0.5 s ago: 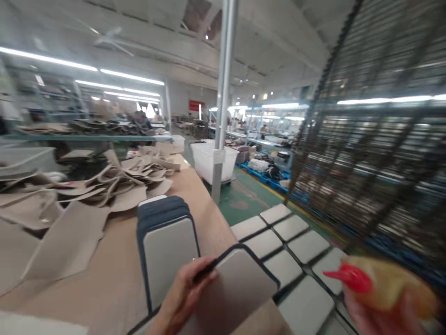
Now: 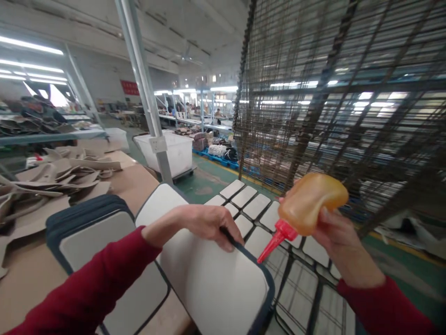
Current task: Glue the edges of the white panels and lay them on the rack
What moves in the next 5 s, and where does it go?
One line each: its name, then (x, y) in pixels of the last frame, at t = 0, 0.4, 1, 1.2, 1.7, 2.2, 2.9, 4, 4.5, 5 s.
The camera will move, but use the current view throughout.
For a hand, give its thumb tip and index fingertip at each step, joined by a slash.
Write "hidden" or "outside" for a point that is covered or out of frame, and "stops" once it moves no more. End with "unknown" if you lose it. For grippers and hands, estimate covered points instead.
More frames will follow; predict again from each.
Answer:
glue squeeze bottle with red nozzle: (309, 205) (321, 217) (322, 225) (324, 225) (315, 215) (321, 216) (325, 215) (326, 228) (331, 214) (296, 205)
white panel with dark border: (206, 270) (227, 297) (225, 299) (222, 297) (213, 286) (202, 275) (202, 270) (199, 270) (198, 267) (196, 276)
left hand: (237, 257)/(246, 257) (263, 293)/(278, 292) (259, 289)/(276, 294) (254, 283)/(270, 285) (247, 273)/(259, 267) (237, 256)/(246, 252) (230, 242)/(237, 243) (224, 231)/(232, 232) (226, 236)/(232, 236) (232, 262)/(248, 260)
right hand: (320, 207)/(306, 185) (341, 223)/(310, 196) (342, 230)/(301, 192) (343, 231)/(304, 194) (330, 219)/(308, 193) (331, 221)/(321, 191) (331, 219)/(327, 196) (327, 232)/(331, 222) (342, 215)/(325, 201) (304, 207)/(295, 194)

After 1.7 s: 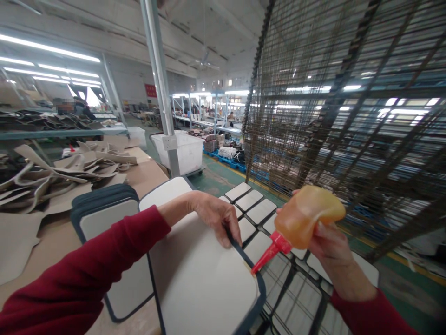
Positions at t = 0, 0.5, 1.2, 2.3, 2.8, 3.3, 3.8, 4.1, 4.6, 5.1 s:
glue squeeze bottle with red nozzle: (305, 218) (312, 220) (317, 219) (316, 231) (322, 218) (289, 207) (290, 212) (294, 213) (305, 216) (304, 214)
white panel with dark border: (197, 268) (190, 258) (191, 255) (189, 256) (189, 252) (185, 259) (187, 263) (184, 259) (185, 252) (189, 248)
left hand: (229, 261)/(243, 260) (223, 245)/(234, 245) (218, 233)/(227, 236) (216, 223)/(225, 227) (217, 228)/(225, 230) (218, 251)/(234, 252) (220, 254)/(237, 253) (217, 245)/(232, 244) (216, 221)/(225, 224) (211, 213)/(220, 217)
right hand: (316, 221)/(303, 196) (319, 224)/(316, 196) (320, 222)/(321, 200) (315, 235)/(322, 226) (330, 219)/(319, 205) (294, 208)/(290, 196) (297, 212)/(289, 199) (300, 214)/(298, 205) (307, 217)/(318, 201) (304, 216)/(318, 203)

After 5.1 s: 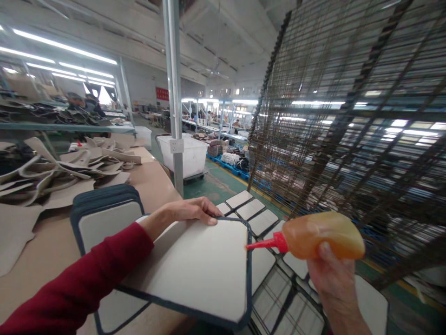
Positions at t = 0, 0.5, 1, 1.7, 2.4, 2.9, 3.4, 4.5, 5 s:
glue squeeze bottle with red nozzle: (319, 236) (316, 234) (314, 238) (319, 245) (321, 246) (306, 238) (290, 235) (281, 239) hidden
white panel with dark border: (192, 263) (191, 258) (189, 256) (184, 253) (199, 257) (200, 257) (195, 259) (192, 262) (191, 263)
left hand: (218, 226)/(226, 230) (214, 221)/(223, 224) (212, 220)/(220, 221) (207, 214)/(214, 215) (211, 216)/(215, 212) (208, 215)/(209, 212) (202, 213)/(202, 212) (200, 211)/(199, 212) (201, 210)/(199, 211)
right hand: (320, 239)/(334, 225) (313, 237)/(318, 218) (313, 241)/(320, 218) (307, 248)/(312, 240) (311, 244)/(329, 238) (302, 236)/(315, 230) (285, 232)/(291, 229) (278, 241)/(283, 233) unknown

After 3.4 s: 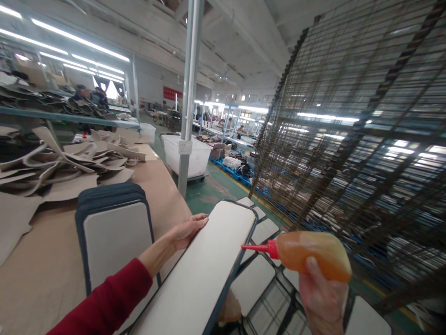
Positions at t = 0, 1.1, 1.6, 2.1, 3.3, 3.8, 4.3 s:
glue squeeze bottle with red nozzle: (310, 255) (298, 257) hidden hidden (294, 273) hidden hidden
white panel with dark border: (203, 270) (199, 273) (199, 274) (202, 270) (206, 255) (204, 245) (206, 235)
left hand: (212, 221)/(212, 219) (210, 218)/(208, 219) (210, 216)/(207, 217) (211, 211)/(210, 212) (208, 206)/(210, 205) (203, 204)/(204, 203) (198, 201)/(200, 198)
right hand: (305, 251)/(310, 247) (294, 260)/(299, 250) unknown

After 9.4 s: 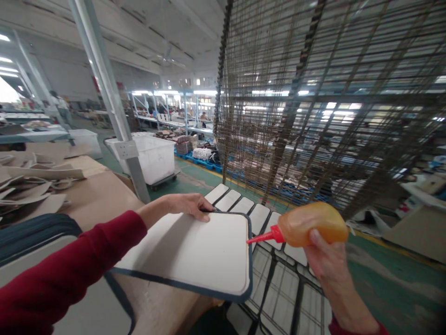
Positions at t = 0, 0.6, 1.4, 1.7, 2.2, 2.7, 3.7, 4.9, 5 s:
glue squeeze bottle with red nozzle: (310, 225) (313, 235) (315, 246) (317, 248) (321, 249) (321, 249) (294, 241) (273, 241) (274, 242)
white panel with dark border: (188, 251) (187, 255) (179, 254) (178, 252) (175, 250) (181, 254) (180, 264) (182, 264) (184, 265)
left hand: (211, 223)/(217, 226) (210, 224)/(218, 227) (202, 224)/(210, 226) (201, 222)/(210, 226) (199, 217)/(207, 221) (200, 214)/(207, 216) (192, 220)/(200, 221) (192, 213)/(192, 217) (193, 212)/(192, 215)
right hand: (310, 228)/(316, 215) (314, 240)/(322, 221) (314, 249)/(318, 220) (317, 253)/(321, 225) (320, 252)/(331, 235) (310, 252)/(322, 244) (282, 238)/(297, 241) (269, 241)/(278, 229) (269, 242)/(279, 229)

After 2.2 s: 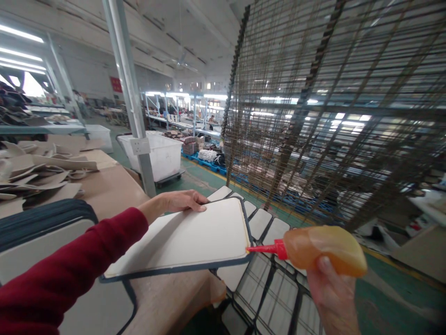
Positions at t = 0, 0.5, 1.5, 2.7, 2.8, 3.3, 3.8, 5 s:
glue squeeze bottle with red nozzle: (321, 249) (321, 252) (295, 241) (275, 240) (276, 241) (272, 247) (268, 252) (264, 241)
white panel with dark border: (183, 239) (187, 244) (185, 254) (188, 254) (189, 255) (194, 250) (197, 243) (193, 242)
left hand: (207, 212)/(213, 216) (207, 210)/(213, 212) (199, 215)/(205, 217) (199, 208)/(198, 212) (200, 207)/(198, 210) (202, 203)/(201, 206) (203, 200)/(200, 203) (200, 198)/(196, 199)
right hand: (319, 251)/(332, 238) (310, 253)/(322, 248) (284, 238)/(298, 242) (271, 238)/(280, 229) (271, 240)/(281, 229) unknown

